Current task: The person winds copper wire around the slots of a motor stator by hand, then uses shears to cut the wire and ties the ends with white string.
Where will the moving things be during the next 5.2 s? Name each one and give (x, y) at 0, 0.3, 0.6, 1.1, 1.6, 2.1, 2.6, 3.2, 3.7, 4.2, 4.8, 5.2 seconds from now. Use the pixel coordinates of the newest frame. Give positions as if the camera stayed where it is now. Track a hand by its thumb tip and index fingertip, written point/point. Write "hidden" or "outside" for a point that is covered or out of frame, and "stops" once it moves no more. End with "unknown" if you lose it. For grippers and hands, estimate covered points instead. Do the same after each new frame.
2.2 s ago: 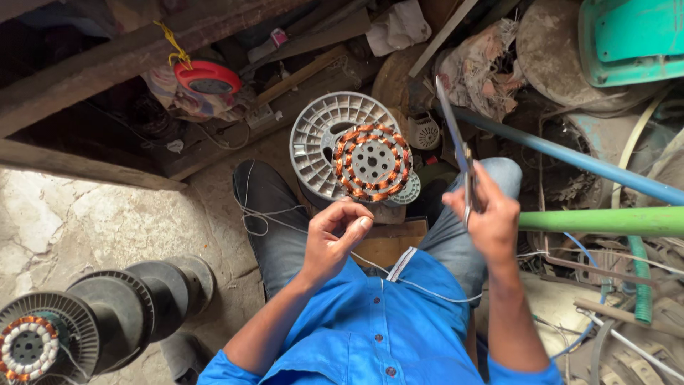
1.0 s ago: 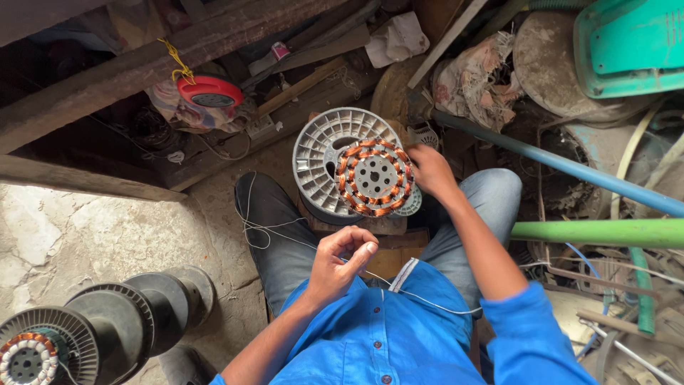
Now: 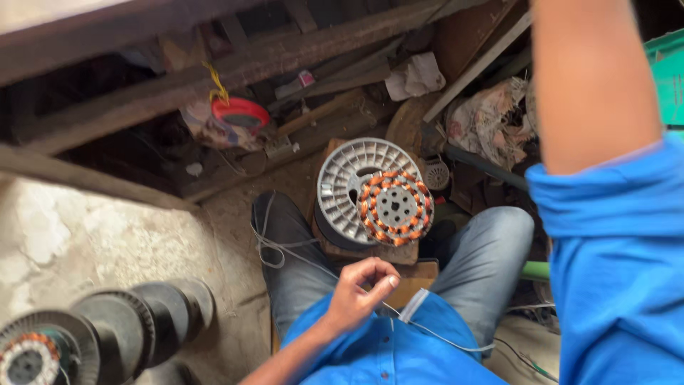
long white string: (353, 284) (346, 286) (347, 266) (348, 287) (344, 278) (318, 266) (318, 260) (343, 277) (345, 300) (386, 306) (325, 261) (311, 243)
short folded copper wire: hidden hidden hidden (373, 268) (373, 274) (365, 285) (374, 260) (380, 271) (384, 279) (399, 280) (382, 264) hidden
left hand: (396, 282)/(396, 280) (378, 280)/(377, 281) (356, 264)/(357, 262) (340, 259)/(343, 256) (320, 261)/(319, 255) (259, 256)/(257, 239) (314, 240)/(311, 233) (335, 283)/(332, 277) (290, 304)/(285, 299) (378, 310)/(383, 311) (267, 238)/(278, 240) (265, 244)/(275, 241)

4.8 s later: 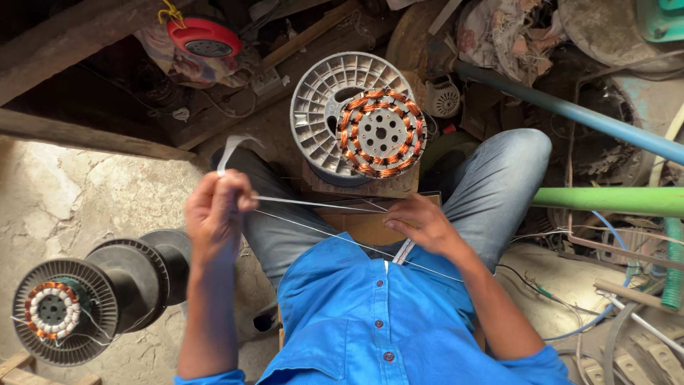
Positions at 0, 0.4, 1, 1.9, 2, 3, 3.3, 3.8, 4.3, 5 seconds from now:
long white string: (305, 203) (289, 185) (230, 194) hidden hidden (349, 219) (373, 206) (358, 213) (405, 207) (394, 237)
left hand: (231, 181)/(245, 182) (226, 186)/(239, 183) (134, 200)/(149, 199) unknown
right hand: (390, 224)/(387, 217) (361, 206)/(359, 202) (291, 225)/(279, 222) (340, 254)/(339, 252) (341, 253)/(340, 251) (416, 263)/(407, 255) (475, 203)/(466, 206) (466, 266)/(463, 255) (590, 171)/(589, 165) (455, 230)/(451, 228)

